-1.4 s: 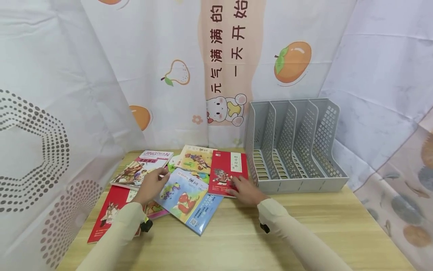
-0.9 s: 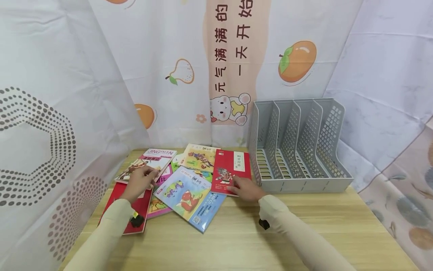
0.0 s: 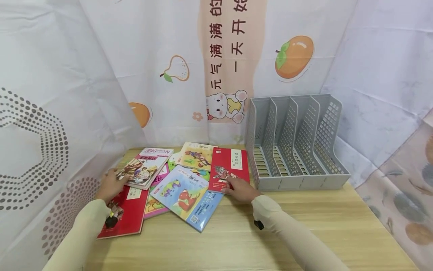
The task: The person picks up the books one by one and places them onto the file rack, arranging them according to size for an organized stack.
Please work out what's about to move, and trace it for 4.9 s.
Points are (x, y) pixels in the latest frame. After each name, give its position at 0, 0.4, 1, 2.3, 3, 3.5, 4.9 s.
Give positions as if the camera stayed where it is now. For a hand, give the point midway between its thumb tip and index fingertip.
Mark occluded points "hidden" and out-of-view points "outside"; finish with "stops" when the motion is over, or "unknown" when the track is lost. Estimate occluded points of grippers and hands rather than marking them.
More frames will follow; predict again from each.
white and pink JINGDIAN book: (143, 167) (144, 167) (141, 167) (138, 164) (131, 163) (143, 163) (178, 176)
left hand: (122, 173) (124, 177) (123, 185) (126, 176) (117, 179) (127, 181) (158, 189)
right hand: (229, 191) (230, 193) (230, 193) (230, 193) (229, 193) (230, 194) (200, 198)

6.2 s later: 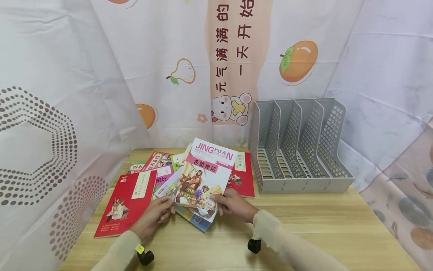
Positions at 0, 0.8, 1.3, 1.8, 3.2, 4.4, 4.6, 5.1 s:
white and pink JINGDIAN book: (203, 178) (239, 163) (259, 156) (277, 150) (316, 148) (351, 139) (360, 138) (376, 135)
left hand: (178, 202) (196, 205) (211, 203) (236, 199) (269, 183) stops
right hand: (218, 207) (244, 184) (263, 183) (278, 178) (313, 180) (346, 172) (353, 172) (368, 173)

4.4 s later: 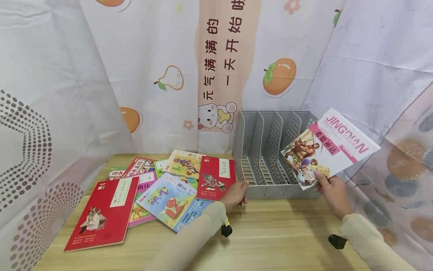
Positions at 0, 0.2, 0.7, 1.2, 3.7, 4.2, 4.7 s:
white and pink JINGDIAN book: (326, 148) (334, 147) (346, 145) (339, 146) (318, 144) (313, 145) hidden
right hand: (322, 178) (328, 179) (340, 180) (340, 179) (337, 148) (329, 152) unknown

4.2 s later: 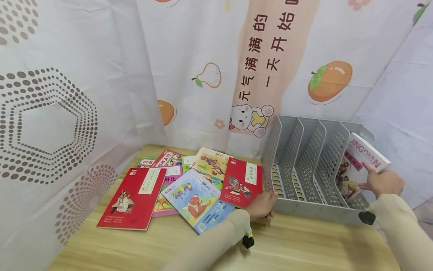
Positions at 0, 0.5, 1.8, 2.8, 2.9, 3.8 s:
white and pink JINGDIAN book: (359, 165) hidden (350, 170) stops
left hand: (283, 202) (283, 200) (251, 188) (214, 184) (212, 185) (176, 183)

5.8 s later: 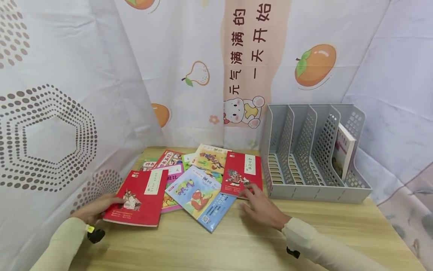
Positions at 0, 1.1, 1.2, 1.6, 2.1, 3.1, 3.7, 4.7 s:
red book with cream title label: hidden (140, 180) (140, 180) (149, 181) (166, 186) (200, 191) (214, 195) (231, 185)
right hand: (244, 203) (248, 206) (248, 206) (248, 206) (246, 205) (238, 207) (233, 207) (247, 197)

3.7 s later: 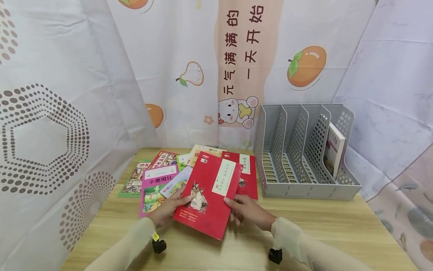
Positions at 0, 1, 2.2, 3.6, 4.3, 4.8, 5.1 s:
red book with cream title label: (209, 194) (227, 184) (271, 158) (316, 149) (319, 147) (330, 143) (341, 142)
left hand: (194, 190) (201, 191) (227, 194) (268, 186) (272, 187) stops
right hand: (228, 206) (242, 196) (282, 174) (323, 170) (326, 169) (338, 168) (349, 167)

